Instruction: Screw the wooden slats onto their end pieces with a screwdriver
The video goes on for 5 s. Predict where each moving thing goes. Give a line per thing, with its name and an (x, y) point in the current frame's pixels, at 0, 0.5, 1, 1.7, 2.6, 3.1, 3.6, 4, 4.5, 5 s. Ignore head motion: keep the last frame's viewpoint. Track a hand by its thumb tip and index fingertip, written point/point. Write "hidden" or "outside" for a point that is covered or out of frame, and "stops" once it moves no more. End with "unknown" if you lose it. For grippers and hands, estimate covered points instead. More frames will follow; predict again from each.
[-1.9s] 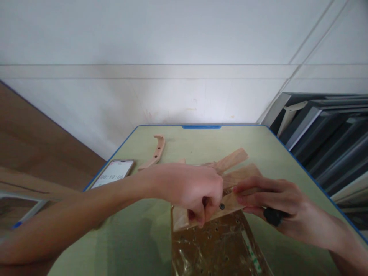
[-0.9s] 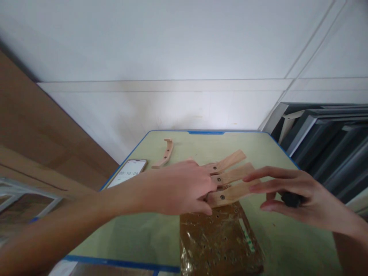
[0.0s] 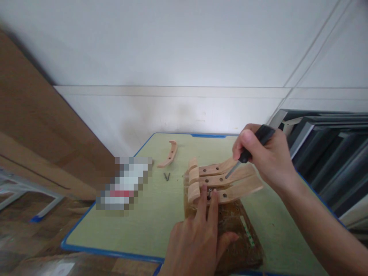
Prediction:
black-handled screwdriver: (248, 152) (223, 163) (218, 167) (217, 167) (217, 162) (214, 161) (214, 160) (206, 170) (217, 172) (209, 166)
wooden slat assembly: (217, 182) (210, 180) (208, 180) (206, 179) (202, 178) (199, 174) (199, 172) (212, 183) (217, 182) (210, 176)
small dark screw: (209, 194) (209, 195) (206, 195) (207, 197) (206, 194) (205, 193) (204, 191) (203, 194) (207, 194) (201, 182)
left hand: (225, 227)/(215, 192) (219, 225)/(212, 197) (217, 225)/(213, 197) (219, 224)/(214, 199) (217, 220)/(214, 201) (215, 219)/(213, 201) (214, 218)/(213, 203) (183, 231)/(183, 237) (196, 201)/(193, 185) (192, 201)/(194, 184)
right hand: (238, 132)/(239, 155) (218, 147)/(223, 139) (211, 152)/(216, 153) (209, 158)/(211, 152) (205, 160)/(208, 157) (200, 161)/(203, 156) (200, 163)/(204, 157) (205, 166)/(195, 158) (228, 168)/(212, 159) (221, 164)/(207, 157)

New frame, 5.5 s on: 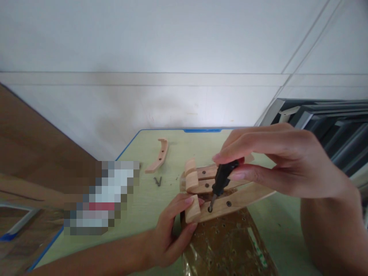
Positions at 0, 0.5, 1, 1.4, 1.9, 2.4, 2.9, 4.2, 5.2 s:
black-handled screwdriver: (220, 182) (221, 180) (223, 178) (227, 181) (229, 171) (223, 182) (225, 187) (231, 184) (219, 179)
left hand: (188, 222)/(194, 201) (189, 227)/(193, 199) (188, 228)/(193, 200) (189, 227)/(193, 201) (190, 227)/(193, 201) (189, 227)/(194, 201) (188, 229)/(193, 203) stops
right hand: (234, 177)/(222, 175) (230, 182)/(223, 174) (227, 186)/(229, 175) (229, 195)/(234, 171) (220, 187)/(226, 169) (243, 177)/(215, 162) (245, 183)/(225, 176) (236, 183)/(244, 177) (224, 181)/(208, 167)

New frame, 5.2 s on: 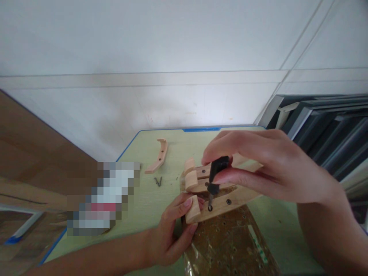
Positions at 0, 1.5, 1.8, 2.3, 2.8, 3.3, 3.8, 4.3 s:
black-handled screwdriver: (214, 178) (206, 171) (206, 171) (207, 175) stops
right hand: (220, 180)/(204, 167) (211, 158)/(183, 148) (208, 160)/(186, 150) (205, 168)/(183, 154) (197, 172)/(193, 165) (196, 171)/(199, 163) (208, 166)/(196, 165) (212, 163)/(195, 163)

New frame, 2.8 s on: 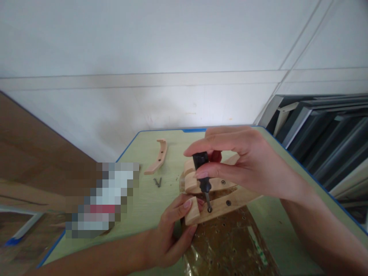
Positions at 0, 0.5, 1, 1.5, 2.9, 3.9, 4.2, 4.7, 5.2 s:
black-handled screwdriver: (204, 179) (208, 178) (204, 180) (205, 179) (209, 179) (212, 182) (212, 186) (214, 190) (218, 191)
right hand: (195, 175)/(191, 167) (194, 173)/(197, 165) (206, 168)/(193, 167) (209, 165)/(193, 166) (195, 170)/(229, 171) (219, 177)/(222, 182) (226, 179)/(214, 184) (225, 183)/(203, 183) (223, 195)/(208, 184)

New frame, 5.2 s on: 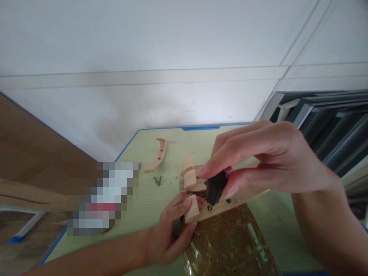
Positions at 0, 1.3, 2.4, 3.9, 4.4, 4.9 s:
black-handled screwdriver: (215, 189) (223, 177) (208, 192) (211, 180) (213, 181) (214, 181)
wooden slat assembly: (216, 190) (213, 183) (210, 190) (215, 189) stops
small dark screw: (209, 208) (209, 203) (198, 211) (205, 205) (205, 205) (206, 208)
right hand: (221, 194)/(204, 181) (201, 193)/(232, 182) (220, 197)/(210, 192) (217, 175)/(204, 176) (210, 189)/(211, 182) (203, 199)/(220, 182)

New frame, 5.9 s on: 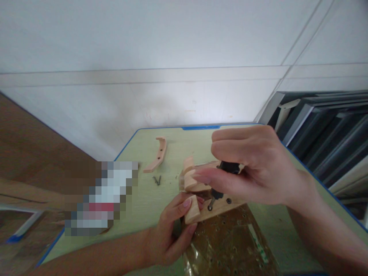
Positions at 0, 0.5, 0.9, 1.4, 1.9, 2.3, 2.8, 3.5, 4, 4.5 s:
black-handled screwdriver: (223, 181) (222, 178) (216, 191) (215, 191) (219, 186) (221, 182) (221, 180) (217, 194) (219, 195) (215, 184)
small dark screw: (210, 209) (208, 210) (201, 212) (203, 213) (208, 215) (210, 210) (211, 208) (208, 210) (208, 213) (209, 210)
right hand: (196, 183)/(240, 177) (206, 197)/(206, 185) (251, 184)/(222, 186) (244, 176)/(212, 187) (236, 182)/(219, 181) (227, 194)/(231, 182) (220, 196)/(239, 179) (239, 185)/(211, 186) (239, 195)/(217, 187) (229, 181)/(210, 180)

